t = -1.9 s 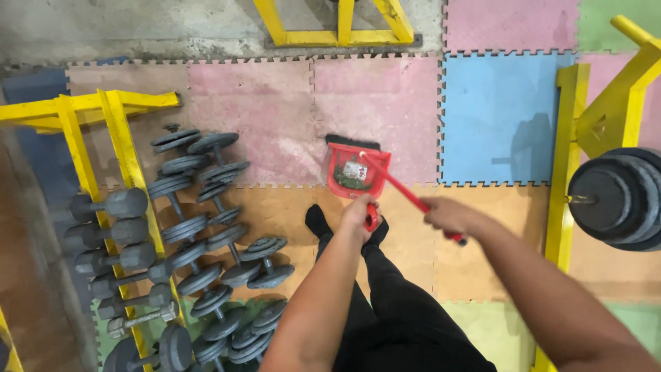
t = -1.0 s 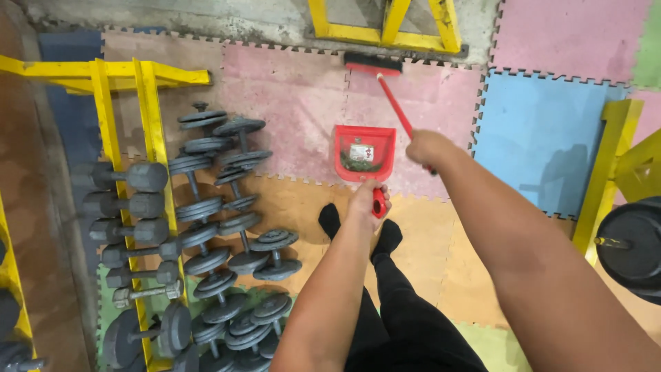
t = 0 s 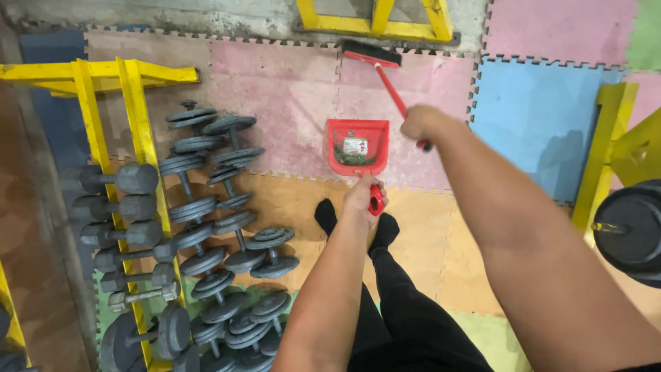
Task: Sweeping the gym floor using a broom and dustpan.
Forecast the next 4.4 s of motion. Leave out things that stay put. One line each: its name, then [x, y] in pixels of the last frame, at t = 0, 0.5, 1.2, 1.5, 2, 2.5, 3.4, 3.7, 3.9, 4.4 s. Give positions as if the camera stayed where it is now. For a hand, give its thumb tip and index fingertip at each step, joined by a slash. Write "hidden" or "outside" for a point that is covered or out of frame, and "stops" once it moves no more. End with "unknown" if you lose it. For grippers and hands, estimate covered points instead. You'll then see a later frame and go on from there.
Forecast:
red broom with black bristles: [393, 95] [402, 169] [342, 119] [334, 216] [342, 158] [323, 214] [276, 73] [288, 114] [262, 79] [196, 33]
red long-handled dustpan: [357, 149] [357, 161] [305, 204] [296, 209] [295, 214] [286, 217] [258, 134] [256, 133] [256, 134] [249, 136]
left hand: [377, 179]/[377, 180] [365, 185]/[367, 191] [308, 254]/[311, 258] [312, 242]/[315, 244] [313, 242]/[316, 246] [289, 251]/[291, 253] [288, 156]/[293, 156] [286, 149]/[291, 151] [287, 151]/[292, 153] [285, 160]/[290, 160]
right hand: [412, 128]/[414, 132] [440, 198]/[432, 183] [366, 151]/[370, 151] [364, 239]/[357, 228] [367, 191]/[368, 175] [361, 240]/[358, 218] [315, 102]/[320, 100] [332, 122]/[322, 113] [303, 74]/[295, 70] [230, 37]/[240, 37]

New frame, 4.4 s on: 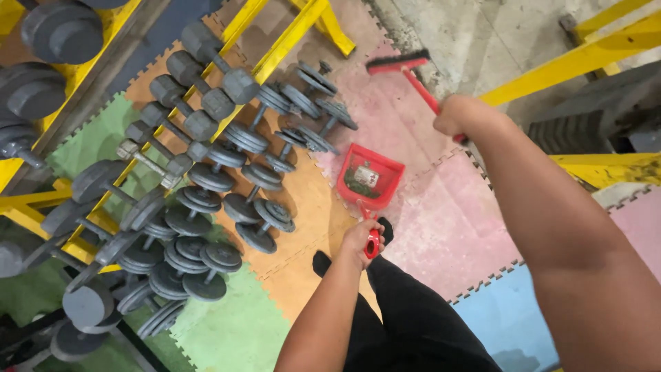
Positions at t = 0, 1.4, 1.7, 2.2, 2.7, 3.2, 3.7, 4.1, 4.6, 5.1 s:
red broom with black bristles: [423, 93] [378, 205] [350, 272] [385, 242] [355, 280] [330, 242] [360, 285] [344, 286] [378, 287] [343, 354]
red long-handled dustpan: [369, 179] [315, 235] [307, 243] [304, 247] [299, 252] [306, 282] [312, 284] [308, 289] [294, 329] [287, 345]
left hand: [376, 223]/[379, 226] [305, 284]/[307, 287] [311, 275]/[314, 281] [310, 277]/[311, 279] [304, 298]/[307, 302] [322, 326]/[325, 327] [333, 311]/[335, 313] [330, 319]/[333, 324] outside outside
right hand: [443, 124]/[445, 125] [385, 249]/[392, 249] [384, 318]/[378, 293] [387, 280]/[388, 268] [390, 340]/[384, 303] [362, 276]/[357, 259] [409, 311]/[394, 284] [379, 318]/[375, 303] [417, 323]/[412, 294] outside/[368, 366]

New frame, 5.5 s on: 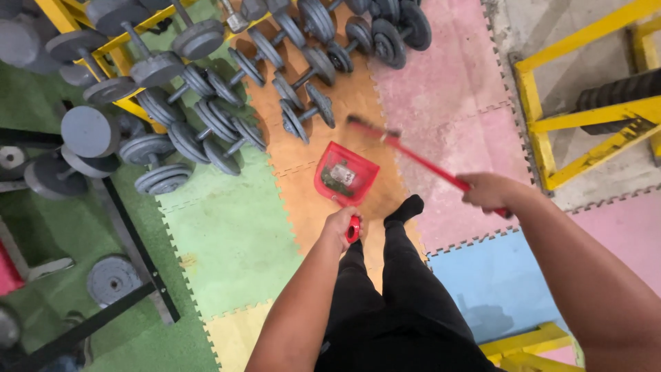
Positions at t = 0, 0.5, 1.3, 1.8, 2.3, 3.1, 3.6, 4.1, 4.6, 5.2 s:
red broom with black bristles: [429, 165] [393, 166] [402, 146] [394, 176] [276, 150] [276, 179] [304, 206] [284, 213] [265, 201] [296, 199]
red long-handled dustpan: [345, 176] [344, 174] [329, 185] [324, 194] [275, 202] [236, 203] [242, 219] [245, 229] [246, 232] [248, 241]
left hand: [358, 211]/[359, 216] [355, 210]/[357, 215] [351, 229]/[352, 230] [345, 236]/[347, 237] [293, 246]/[297, 247] [259, 228]/[263, 228] [262, 253]/[267, 254] [266, 257]/[270, 256] [268, 262]/[272, 261] [283, 273]/[287, 273]
right hand: [464, 200]/[455, 179] [425, 211]/[417, 194] [442, 171]/[436, 164] [464, 192]/[438, 173] [325, 175]/[314, 166] [308, 203]/[304, 199] [347, 228]/[341, 209] [327, 238]/[314, 218] [304, 220]/[297, 202] [339, 197]/[325, 184]

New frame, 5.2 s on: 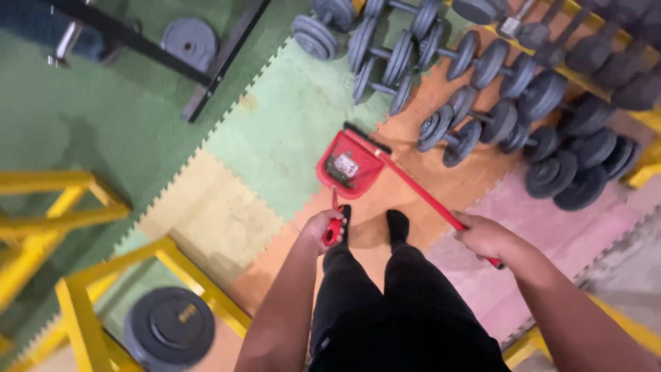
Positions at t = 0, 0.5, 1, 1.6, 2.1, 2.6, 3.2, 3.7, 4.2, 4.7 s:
red broom with black bristles: [421, 192] [417, 216] [354, 193] [314, 273] outside outside outside outside outside outside
red long-handled dustpan: [349, 166] [353, 194] [326, 246] outside outside outside outside outside outside outside
left hand: [340, 214]/[341, 217] [365, 232]/[367, 235] [353, 337]/[352, 327] outside outside outside outside outside outside outside
right hand: [456, 234]/[450, 211] [463, 249]/[445, 225] [416, 196]/[401, 180] [347, 277]/[340, 267] outside/[384, 366] outside outside outside outside outside

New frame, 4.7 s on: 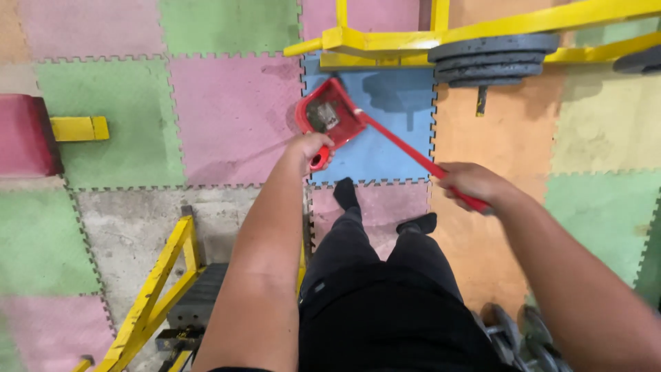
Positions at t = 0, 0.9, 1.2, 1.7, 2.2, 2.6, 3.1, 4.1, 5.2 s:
red broom with black bristles: [403, 146] [399, 151] [465, 151] [368, 133] [322, 135] [320, 104] [315, 77] [263, 113] [252, 157]
red long-handled dustpan: [328, 115] [325, 117] [311, 119] [275, 103] [269, 101] [265, 89] [261, 70] [214, 79] [213, 87]
left hand: [332, 141]/[331, 146] [299, 155]/[298, 158] [271, 143]/[259, 155] [259, 123]/[247, 118] [264, 131]/[255, 124] [256, 118]/[247, 108] [241, 97]/[238, 93] [177, 112]/[173, 118] [183, 117]/[175, 125]
right hand: [441, 183]/[434, 174] [431, 197]/[427, 181] [481, 182]/[480, 182] [363, 172]/[364, 169] [340, 172]/[337, 168] [334, 133]/[334, 132] [333, 109]/[335, 111] [265, 150]/[277, 145] [244, 204]/[263, 188]

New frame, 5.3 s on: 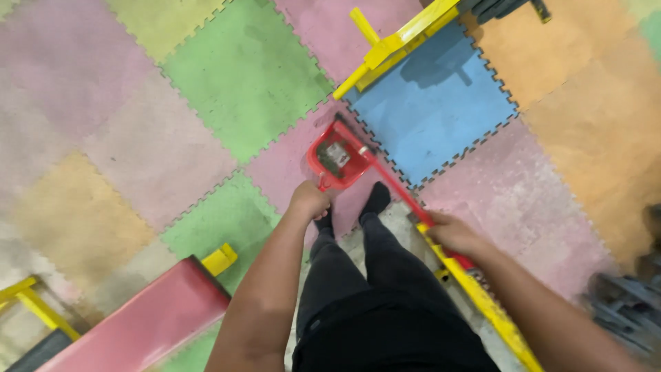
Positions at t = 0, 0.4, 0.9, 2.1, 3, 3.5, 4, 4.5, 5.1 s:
red broom with black bristles: [398, 188] [461, 158] [373, 202] [404, 231] [439, 225] [564, 170] [519, 142] [565, 123] [477, 154]
red long-handled dustpan: [339, 157] [338, 152] [333, 157] [347, 183] [370, 179] [454, 123] [471, 102] [477, 97] [467, 97]
left hand: [329, 196]/[326, 205] [322, 193]/[316, 199] [324, 199]/[322, 206] [342, 225]/[340, 231] [334, 212]/[331, 215] [427, 159]/[423, 161] [462, 133]/[454, 143] [471, 133]/[466, 142] [468, 138]/[461, 144]
right hand: [429, 234]/[424, 213] [475, 197]/[478, 179] [382, 244]/[387, 224] [416, 280]/[420, 263] [448, 284]/[450, 262] [561, 207]/[564, 196] [511, 175]/[507, 171] [582, 163]/[577, 147] [483, 196]/[488, 179]

